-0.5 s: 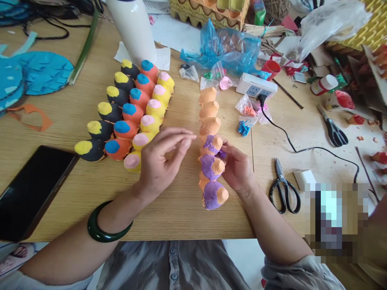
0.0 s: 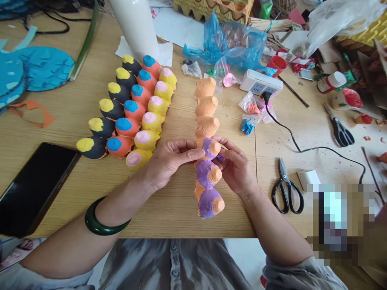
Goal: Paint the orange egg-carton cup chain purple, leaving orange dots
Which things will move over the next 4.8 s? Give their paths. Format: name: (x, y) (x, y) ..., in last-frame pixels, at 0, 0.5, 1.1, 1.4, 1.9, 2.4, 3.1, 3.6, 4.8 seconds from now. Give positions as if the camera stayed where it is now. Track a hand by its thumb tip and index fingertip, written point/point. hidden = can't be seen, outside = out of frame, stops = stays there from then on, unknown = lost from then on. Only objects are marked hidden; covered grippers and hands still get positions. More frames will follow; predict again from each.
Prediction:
orange and purple egg-carton cup chain: (207, 148) (204, 148) (205, 147) (204, 146) (201, 139) (198, 126) (200, 131) (203, 133) (196, 138)
small lump of purple clay: (221, 158) (219, 157) (219, 158) (219, 156) (230, 149) (228, 147) (224, 144) stops
left hand: (211, 149)/(206, 156) (210, 152)/(207, 151) (213, 149)/(208, 152) (210, 150)/(210, 150) (206, 144)/(203, 144) (199, 147)/(198, 150) (198, 134)/(190, 152) (200, 133)/(185, 157) (193, 132)/(195, 141)
right hand: (215, 150)/(211, 141) (214, 149)/(209, 139) (214, 151)/(209, 139) (215, 151)/(210, 137) (224, 135)/(220, 136) (218, 142)/(217, 136) (220, 144)/(219, 136) stops

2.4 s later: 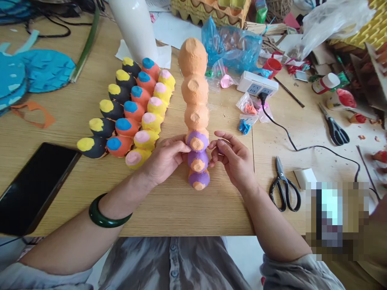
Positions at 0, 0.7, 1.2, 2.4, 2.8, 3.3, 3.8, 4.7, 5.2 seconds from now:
orange and purple egg-carton cup chain: (197, 125) (198, 130) (201, 132) (195, 137) (195, 141) (199, 149) (202, 148) (201, 150) (201, 151)
small lump of purple clay: (225, 146) (222, 142) (222, 142) (222, 144) (216, 148) (219, 150) (220, 149) (222, 143) (220, 145)
left hand: (197, 145)/(197, 148) (196, 133)/(188, 151) (198, 131)/(184, 155) (191, 131)/(194, 140) (195, 130)/(193, 141) (207, 142)/(204, 150) (207, 144)/(207, 149) unknown
right hand: (216, 140)/(215, 135) (218, 142)/(217, 135) (216, 141)/(214, 136) (219, 141)/(215, 136) (213, 143)/(210, 140) (197, 156)/(212, 151) (200, 151)/(214, 151) (215, 138)/(219, 140) (223, 131)/(215, 147)

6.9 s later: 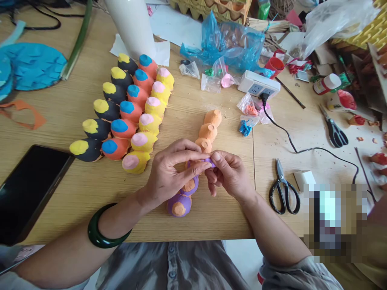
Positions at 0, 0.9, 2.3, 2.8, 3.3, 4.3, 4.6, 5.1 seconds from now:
small lump of purple clay: (210, 162) (210, 162) (219, 160) (221, 158) (222, 157) (225, 165) hidden hidden
left hand: (210, 162)/(214, 158) (209, 160)/(210, 158) (199, 153)/(211, 143) (196, 148)/(205, 136) (198, 149)/(198, 133) (207, 156)/(203, 133) (205, 152)/(205, 130) (206, 162)/(204, 133)
right hand: (212, 151)/(209, 170) (212, 151)/(205, 167) (198, 161)/(205, 152) (210, 147)/(214, 152) (215, 142)/(215, 148) (215, 142)/(215, 150) (202, 158)/(207, 159) (198, 161)/(204, 160)

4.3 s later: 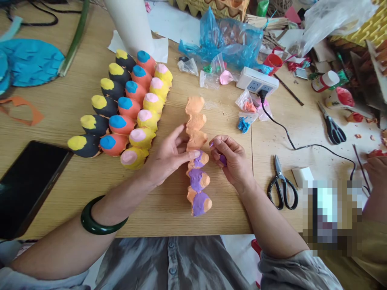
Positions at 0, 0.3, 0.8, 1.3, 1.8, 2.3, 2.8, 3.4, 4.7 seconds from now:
orange and purple egg-carton cup chain: (197, 155) (194, 152) (198, 151) (200, 151) (198, 151) (195, 147) (192, 149) (194, 149) (197, 146)
left hand: (206, 151)/(201, 129) (203, 147)/(203, 126) (204, 157)/(202, 130) (208, 158)/(205, 131) (206, 155)/(203, 132) (203, 143)/(198, 132) (202, 145)/(196, 140) (207, 149)/(200, 138) (204, 144)/(200, 135)
right hand: (213, 137)/(213, 146) (200, 152)/(205, 154) (196, 156)/(202, 155) (204, 147)/(207, 151) (217, 138)/(218, 147) (212, 138)/(213, 150) (191, 157)/(204, 159) (200, 146)/(206, 156) (201, 145)/(207, 155)

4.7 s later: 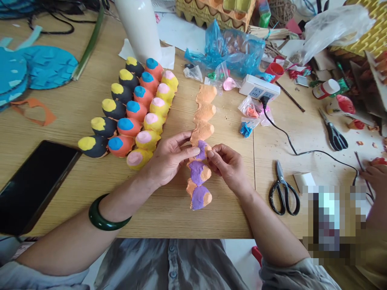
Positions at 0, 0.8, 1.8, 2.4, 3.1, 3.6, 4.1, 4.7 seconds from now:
orange and purple egg-carton cup chain: (201, 149) (199, 150) (202, 146) (197, 148) (192, 150) (193, 149) (192, 147) (192, 151)
small lump of purple clay: hidden hidden hidden (222, 166) (207, 156) (206, 156) (205, 156) hidden
left hand: (209, 148)/(204, 139) (207, 147)/(202, 137) (204, 150)/(206, 130) (201, 139)/(200, 134) (199, 142)/(196, 140) (204, 141)/(197, 140) (199, 135)/(194, 142) (199, 138)/(192, 140)
right hand: (205, 149)/(210, 158) (203, 150)/(209, 160) (207, 147)/(211, 159) (210, 151)/(209, 148) (206, 153)/(204, 152) (203, 152)/(205, 155) (204, 155)/(204, 155) (200, 158)/(202, 159)

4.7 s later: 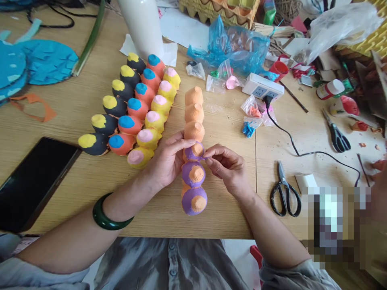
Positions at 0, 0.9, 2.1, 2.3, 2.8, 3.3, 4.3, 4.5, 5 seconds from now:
orange and purple egg-carton cup chain: (194, 151) (195, 153) (212, 152) stops
left hand: (201, 138)/(195, 140) (202, 139)/(194, 143) (216, 160)/(215, 134) (214, 162)/(216, 135) (214, 163)/(218, 133) (215, 160)/(216, 136) (213, 165)/(215, 137) (214, 167)/(215, 139) (212, 166)/(222, 143)
right hand: (202, 159)/(204, 159) (205, 156)/(207, 155) (212, 147)/(219, 152) (209, 149)/(218, 154) (213, 144)/(218, 154) (210, 147)/(217, 157) stops

